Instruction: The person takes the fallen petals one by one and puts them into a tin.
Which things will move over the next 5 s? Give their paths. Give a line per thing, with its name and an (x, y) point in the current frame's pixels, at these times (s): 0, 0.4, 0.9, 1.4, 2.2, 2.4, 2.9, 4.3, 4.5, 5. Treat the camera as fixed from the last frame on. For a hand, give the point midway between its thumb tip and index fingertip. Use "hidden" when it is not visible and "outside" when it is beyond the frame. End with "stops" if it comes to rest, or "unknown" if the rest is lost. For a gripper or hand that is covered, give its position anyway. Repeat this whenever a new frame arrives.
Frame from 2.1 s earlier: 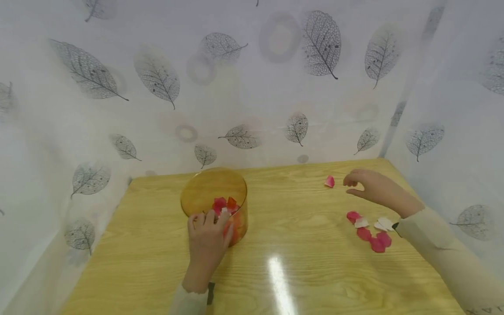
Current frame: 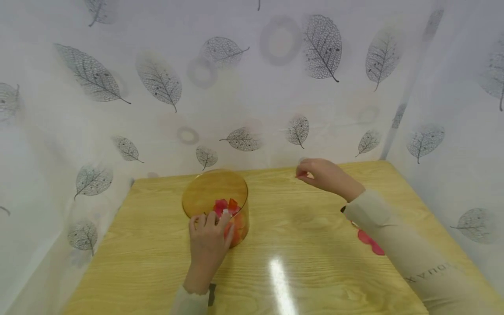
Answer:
red petal: (302, 175) (241, 181) (233, 207) stops
pink petal with pale edge: (331, 184) (331, 184) (331, 184) (330, 183) (329, 182) (329, 183) (331, 184) (223, 184) (207, 201) hidden
right hand: (298, 181) (238, 183) (236, 188) (280, 176) (325, 184) (326, 185) (329, 187) (221, 186) (207, 201) (210, 203)

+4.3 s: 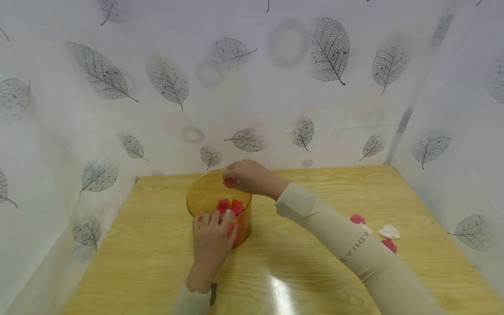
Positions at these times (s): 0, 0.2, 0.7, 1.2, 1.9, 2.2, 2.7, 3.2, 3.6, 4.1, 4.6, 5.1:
pink petal with pale edge: (229, 183) (212, 200) hidden hidden hidden hidden hidden hidden hidden hidden hidden hidden
white petal: (367, 228) (367, 228) (367, 228) (367, 228) (367, 228) (367, 228) (367, 228) (364, 231) (364, 232) (362, 225) (316, 185) (232, 187)
right hand: (226, 186) (211, 200) (215, 202) (276, 199) (353, 207) (356, 215) (353, 218) (358, 224) (361, 236) (359, 229) (313, 191) (231, 190)

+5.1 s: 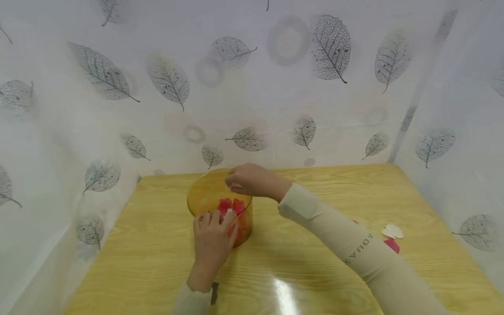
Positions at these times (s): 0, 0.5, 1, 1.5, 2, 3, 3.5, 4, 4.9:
white petal: (232, 186) (233, 211) stops
red petal: (355, 221) (355, 221) (355, 221) (355, 221) (352, 225) (339, 207) (267, 182) (225, 197) hidden
right hand: (231, 190) (232, 197) (279, 190) (344, 204) (353, 228) (339, 211) (267, 186) (223, 199) (273, 188)

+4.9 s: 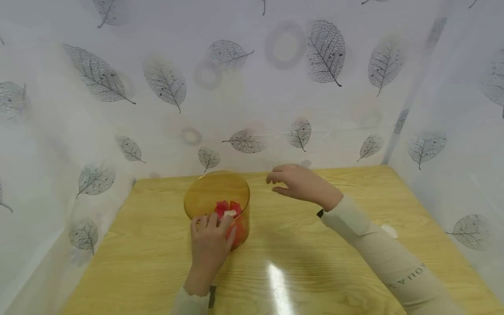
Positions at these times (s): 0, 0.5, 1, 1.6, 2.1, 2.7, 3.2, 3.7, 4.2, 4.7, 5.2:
white petal: (390, 230) (390, 230) (390, 230) (389, 228) (390, 226) (382, 217) (332, 184) (252, 177) (228, 193) (225, 214) (225, 214)
right hand: (270, 189) (347, 201) (380, 223) (387, 231) (389, 229) (383, 216) (331, 188) (255, 180) (227, 194) (234, 194) (292, 194)

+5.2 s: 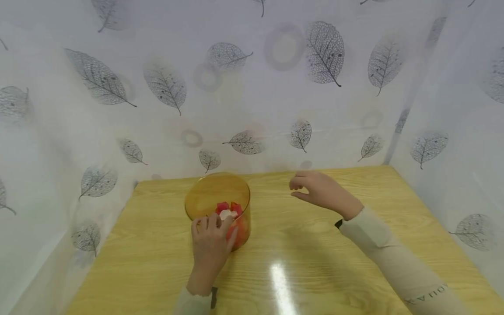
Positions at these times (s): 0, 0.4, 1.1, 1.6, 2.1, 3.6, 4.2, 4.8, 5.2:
white petal: (384, 232) (384, 232) (384, 232) (369, 218) (300, 182) (241, 231) stops
right hand: (292, 195) (351, 212) (384, 231) (371, 218) (301, 186) (289, 198) (363, 236) (368, 247) (362, 242)

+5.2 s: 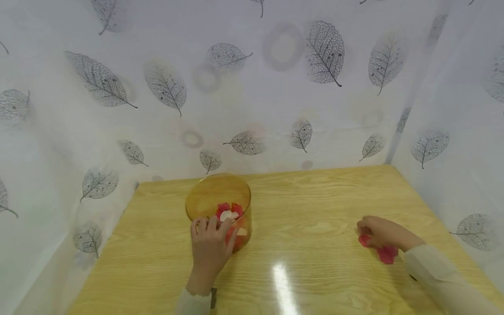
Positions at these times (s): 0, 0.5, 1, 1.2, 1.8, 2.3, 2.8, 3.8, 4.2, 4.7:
red petal: (365, 239) (355, 229) (344, 214) (327, 194) (247, 178) (236, 211) stops
magenta petal: (391, 250) (391, 250) (391, 250) (391, 250) (391, 250) (391, 250) (391, 248) (389, 244) (387, 241) (369, 225)
right hand: (364, 242) (355, 234) (342, 218) (325, 200) (245, 181) (246, 186) (300, 193) (388, 247) (386, 243) (371, 226)

